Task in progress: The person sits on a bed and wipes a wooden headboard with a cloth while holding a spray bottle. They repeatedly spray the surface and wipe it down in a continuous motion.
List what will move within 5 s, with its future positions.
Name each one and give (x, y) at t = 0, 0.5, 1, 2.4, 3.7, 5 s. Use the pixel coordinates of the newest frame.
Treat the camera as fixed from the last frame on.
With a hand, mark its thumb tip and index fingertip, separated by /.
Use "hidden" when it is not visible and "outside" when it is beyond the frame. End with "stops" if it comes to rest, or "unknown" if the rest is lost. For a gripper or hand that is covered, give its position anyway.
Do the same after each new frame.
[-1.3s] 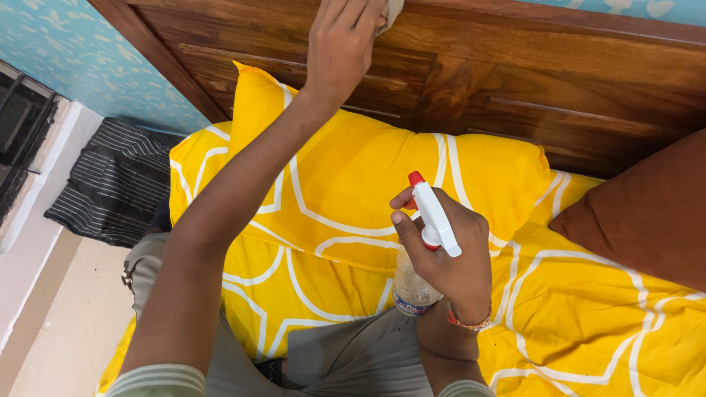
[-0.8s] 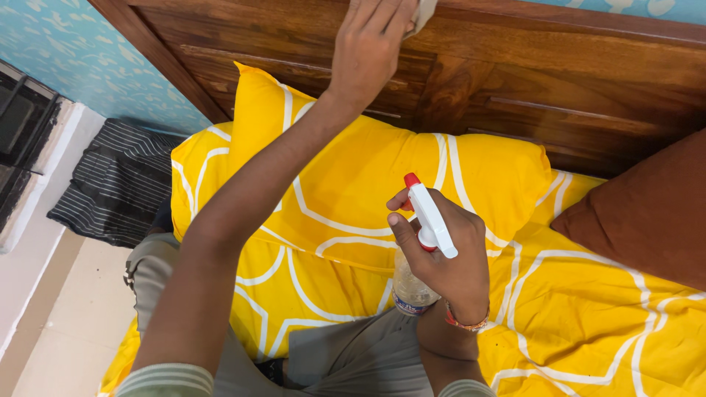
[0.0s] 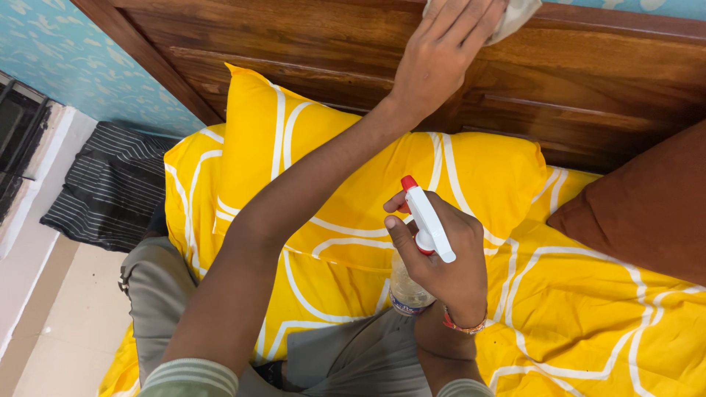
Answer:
grey-beige cloth: (502, 15) (464, 65) (470, 29) (458, 67) (563, 34) (346, 18)
spray bottle with white and red trigger head: (418, 253) (421, 254) (418, 255) (400, 262) (417, 256) (400, 264)
left hand: (468, 38)/outside (436, 87)/(466, 66) (438, 52)/(466, 24) (436, 83)/(461, 64) (516, 58)/(562, 28) (310, 33)/(332, 15)
right hand: (389, 219)/(398, 207) (390, 221)/(400, 207) (385, 224)/(395, 208) (362, 238)/(373, 206) (387, 226)/(394, 210) (368, 232)/(375, 221)

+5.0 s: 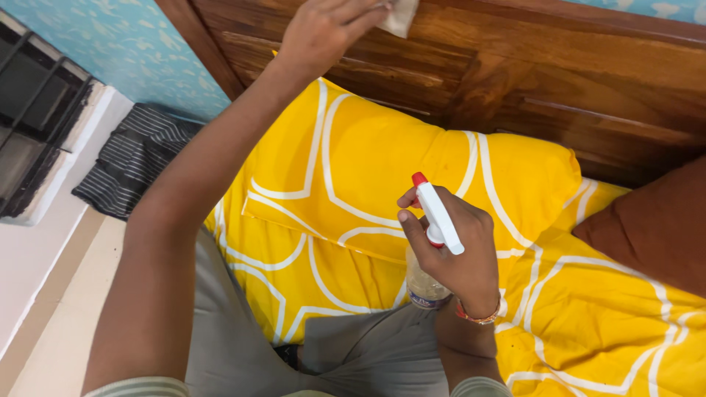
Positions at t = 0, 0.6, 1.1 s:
grey-beige cloth: (395, 13) (281, 165) (210, 215)
spray bottle with white and red trigger head: (431, 247) (412, 260) (302, 272)
left hand: (359, 25)/(382, 9) (247, 164)/(273, 142) (180, 231)/(212, 203)
right hand: (403, 214)/(411, 204) (387, 221)/(390, 211) (293, 230)/(299, 220)

